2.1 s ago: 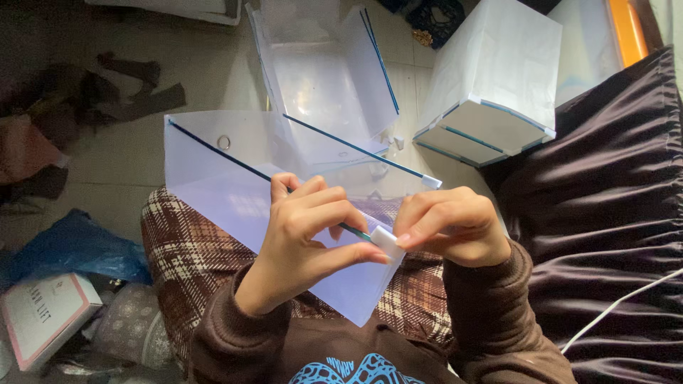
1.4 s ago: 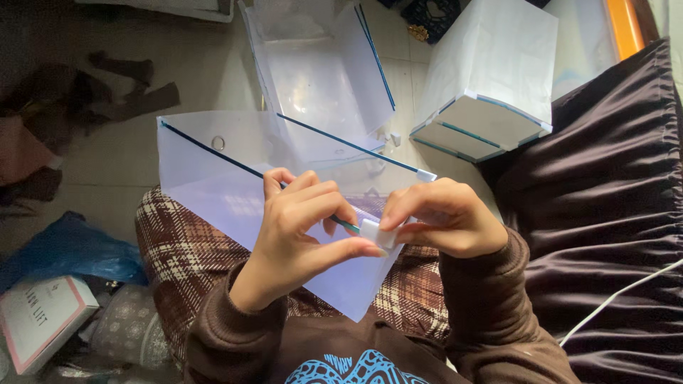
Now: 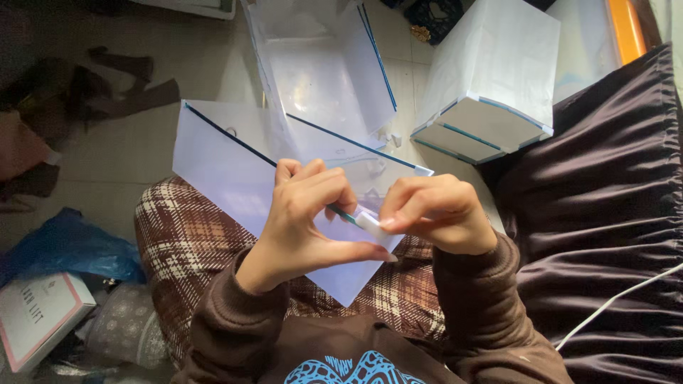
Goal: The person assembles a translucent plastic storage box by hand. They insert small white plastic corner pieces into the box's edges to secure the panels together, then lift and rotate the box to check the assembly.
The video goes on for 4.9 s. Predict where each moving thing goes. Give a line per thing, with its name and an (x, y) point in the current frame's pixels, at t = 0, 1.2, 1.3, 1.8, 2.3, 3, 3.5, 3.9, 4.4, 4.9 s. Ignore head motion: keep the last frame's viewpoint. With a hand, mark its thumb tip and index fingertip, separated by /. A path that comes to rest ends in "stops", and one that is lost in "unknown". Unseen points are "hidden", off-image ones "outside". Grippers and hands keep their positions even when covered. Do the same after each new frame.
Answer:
translucent plastic box with blue edges: (293, 192) (292, 173) (290, 168) (286, 155) (279, 155) (268, 153) (261, 149) (263, 148) (262, 148) (311, 198)
small white plastic corner piece: (372, 225) (360, 245) (358, 247) (350, 280) (355, 280) (356, 277) (355, 273) (358, 276) (355, 269) (404, 242)
left hand: (383, 261)/(342, 220) (355, 261)/(354, 240) (350, 262)/(358, 243) (334, 282)/(341, 270) (338, 274)/(335, 274) (336, 277)/(345, 264) (340, 272)/(346, 262) (335, 269)/(327, 272) (333, 267)/(327, 272) (386, 295)/(370, 248)
right hand: (394, 236)/(392, 227) (389, 257)/(369, 246) (380, 262)/(366, 250) (363, 291)/(355, 276) (358, 292)/(360, 278) (360, 275)/(375, 232) (363, 273)/(372, 243) (371, 276)/(372, 230) (366, 268)/(390, 238) (418, 246)/(411, 241)

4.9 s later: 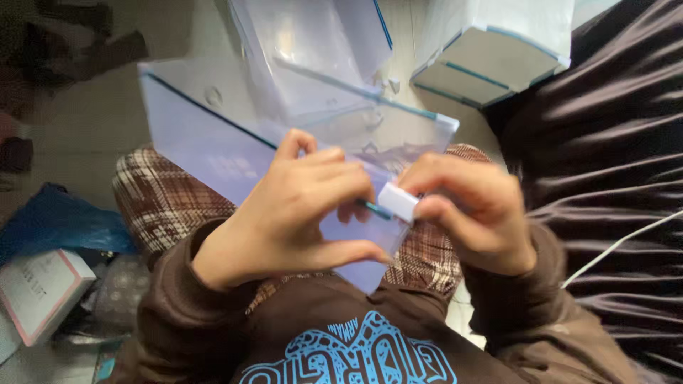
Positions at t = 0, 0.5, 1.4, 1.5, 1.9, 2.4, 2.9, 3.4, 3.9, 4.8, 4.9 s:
translucent plastic box with blue edges: (293, 160) (294, 169) (295, 164) (295, 162) (295, 156) (292, 157) (315, 125) (321, 103) (304, 105) outside (249, 11)
small white plastic corner piece: (398, 202) (398, 172) (405, 163) (403, 164) (398, 168) (387, 172) (416, 117) (399, 191) (399, 189) (467, 180) (497, 179)
left hand: (381, 258)/(361, 211) (400, 244)/(352, 187) (413, 216)/(364, 173) (415, 215)/(366, 172) (404, 211)/(358, 175) (396, 207)/(349, 173) (359, 253)/(257, 148) (356, 229)/(310, 202) (357, 223)/(335, 205) (154, 197)/(146, 131) (106, 171)/(86, 64)
right hand: (414, 205)/(407, 200) (422, 170)/(413, 173) (426, 165)/(429, 176) (422, 162)/(427, 175) (419, 171)/(418, 177) (404, 193)/(409, 192) (415, 148)/(408, 148) (410, 208)/(384, 207) (406, 203)/(388, 200) (434, 190)/(409, 147) (452, 179)/(429, 167)

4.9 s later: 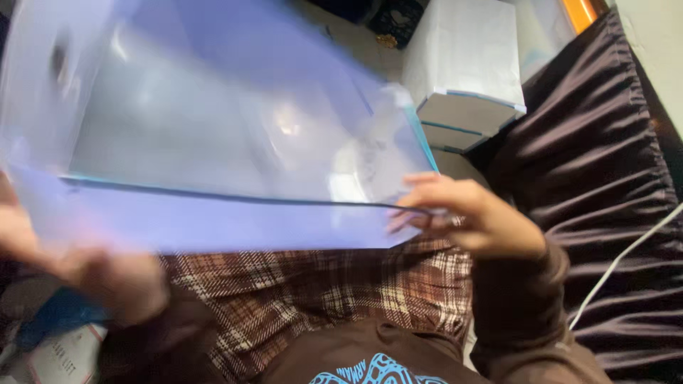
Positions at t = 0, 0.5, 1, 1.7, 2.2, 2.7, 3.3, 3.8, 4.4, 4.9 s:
translucent plastic box with blue edges: (224, 133) (248, 197) (280, 197) (273, 217) (267, 237) (267, 250) (268, 249) (267, 248) stops
small white plastic corner piece: (450, 220) (391, 156) (378, 123) (365, 139) (359, 156) (356, 171) stops
small white plastic corner piece: hidden hidden hidden (394, 147) (380, 169) (338, 257) (332, 258) (335, 249) (334, 247) (332, 254)
left hand: (125, 269)/(110, 190) (201, 239)/(175, 241) (312, 247)/(284, 244) (337, 251)/(323, 257) (337, 272)/(327, 265) (341, 282)/(323, 266) (348, 284)/(313, 247) (348, 278)/(311, 241) (347, 275)/(303, 211) (348, 278)/(299, 213)
right hand: (415, 224)/(391, 218) (383, 172)/(368, 164) (364, 167)/(366, 168) (393, 133)/(409, 128) (395, 182)/(382, 166) (351, 265)/(347, 249) (344, 263)/(343, 252) (348, 246)/(346, 242) (346, 241)/(344, 240) (343, 250)/(344, 250)

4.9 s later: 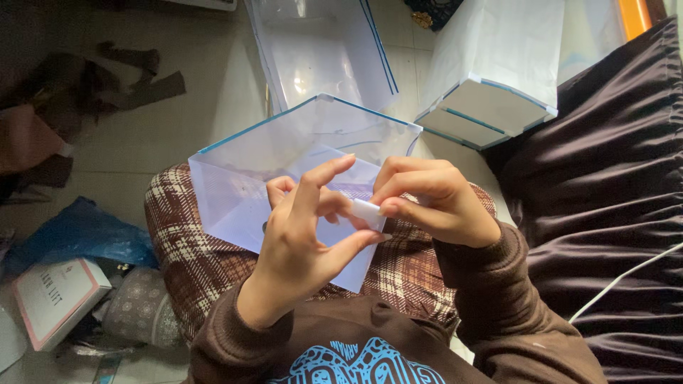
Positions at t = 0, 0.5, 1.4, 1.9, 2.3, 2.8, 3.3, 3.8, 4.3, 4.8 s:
translucent plastic box with blue edges: (303, 187) (302, 186) (303, 190) (308, 188) (324, 191) (333, 192) (383, 168) (304, 111) (307, 143) (304, 158)
small white plastic corner piece: (416, 129) (412, 126) (416, 135) (423, 134) (437, 136) (430, 127) (402, 52) (288, 11) (296, 65) (293, 82)
small white plastic corner piece: (368, 212) (362, 230) (354, 213) (351, 206) (348, 207) (389, 216) (534, 140) (445, 50) (428, 122) (436, 132)
small white plastic corner piece: hidden hidden hidden hidden hidden hidden hidden hidden (406, 116) (407, 148)
left hand: (379, 240)/(348, 161) (374, 254)/(356, 148) (359, 237)/(353, 190) (357, 242)/(354, 190) (354, 235)/(353, 195) (356, 235)/(344, 217) (285, 161)/(265, 140) (329, 164)/(276, 178) (363, 175)/(348, 185) (371, 214)/(361, 174)
right hand: (381, 210)/(380, 211) (376, 230)/(381, 224) (356, 255)/(364, 210) (352, 238)/(359, 198) (348, 236)/(359, 203) (376, 247)/(390, 210) (625, 136)/(531, 137) (400, 148)/(400, 136) (408, 109)/(415, 110) (430, 153)/(423, 137)

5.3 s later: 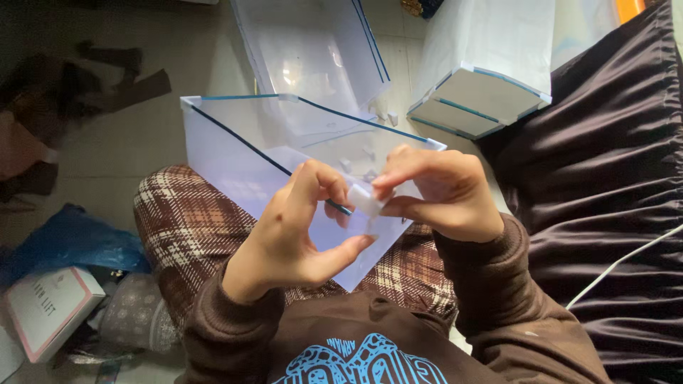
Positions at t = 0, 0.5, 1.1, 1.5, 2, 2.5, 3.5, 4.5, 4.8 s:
translucent plastic box with blue edges: (304, 179) (303, 185) (302, 180) (305, 173) (307, 168) (316, 172) outside (554, 20) (554, 20)
small white plastic corner piece: (288, 98) (293, 101) (286, 94) (281, 86) (283, 85) (295, 96) hidden hidden hidden
small white plastic corner piece: (437, 146) (438, 150) (439, 154) (433, 152) (429, 150) (438, 149) hidden (600, 77) (600, 77)
small white plastic corner piece: (365, 198) (360, 216) (364, 216) (366, 219) (362, 208) (361, 206) hidden (507, 31) (507, 31)
left hand: (367, 240)/(339, 196) (370, 246)/(342, 199) (375, 247)/(348, 193) (378, 245)/(355, 186) (364, 229)/(358, 192) (348, 183)/(333, 190) (304, 129)/(293, 103) (274, 117)/(271, 105) (275, 119)/(269, 97)
right hand: (386, 213)/(379, 187) (386, 218)/(381, 207) (390, 225)/(380, 213) (389, 234)/(377, 219) (358, 261)/(373, 201) (353, 245)/(371, 201) (475, 69)/(483, 77) (327, 136)/(325, 126) (333, 133)/(327, 129)

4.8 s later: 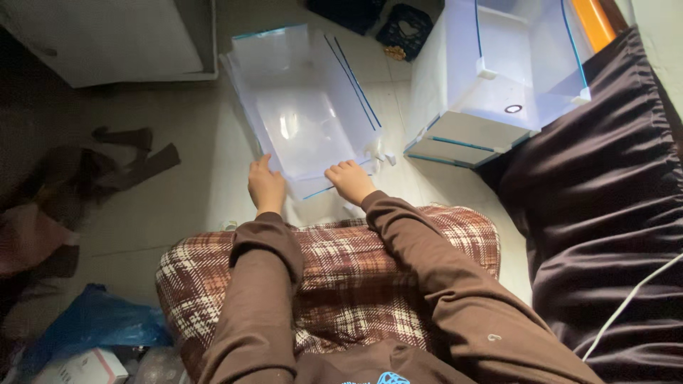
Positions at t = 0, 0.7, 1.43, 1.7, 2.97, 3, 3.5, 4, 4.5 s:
translucent folding box sheet with blue edges: (304, 112) (374, 159) (376, 250) (363, 255) (344, 274) (344, 273) (349, 282) (347, 259) (349, 260)
left hand: (276, 171)/(269, 151) (279, 161)/(215, 85) (379, 223)/(358, 196) (385, 227)/(367, 198) (398, 264)/(393, 228) (399, 266)/(394, 230) (408, 272)/(404, 234) (408, 255)/(396, 225) (408, 257)/(398, 223)
right hand: (332, 177)/(327, 174) (492, 57)/(487, 67) (440, 241)/(432, 191) (441, 252)/(442, 230) (422, 274)/(411, 216) (423, 275)/(412, 217) (467, 297)/(431, 233) (477, 255)/(465, 229) (443, 243)/(444, 228)

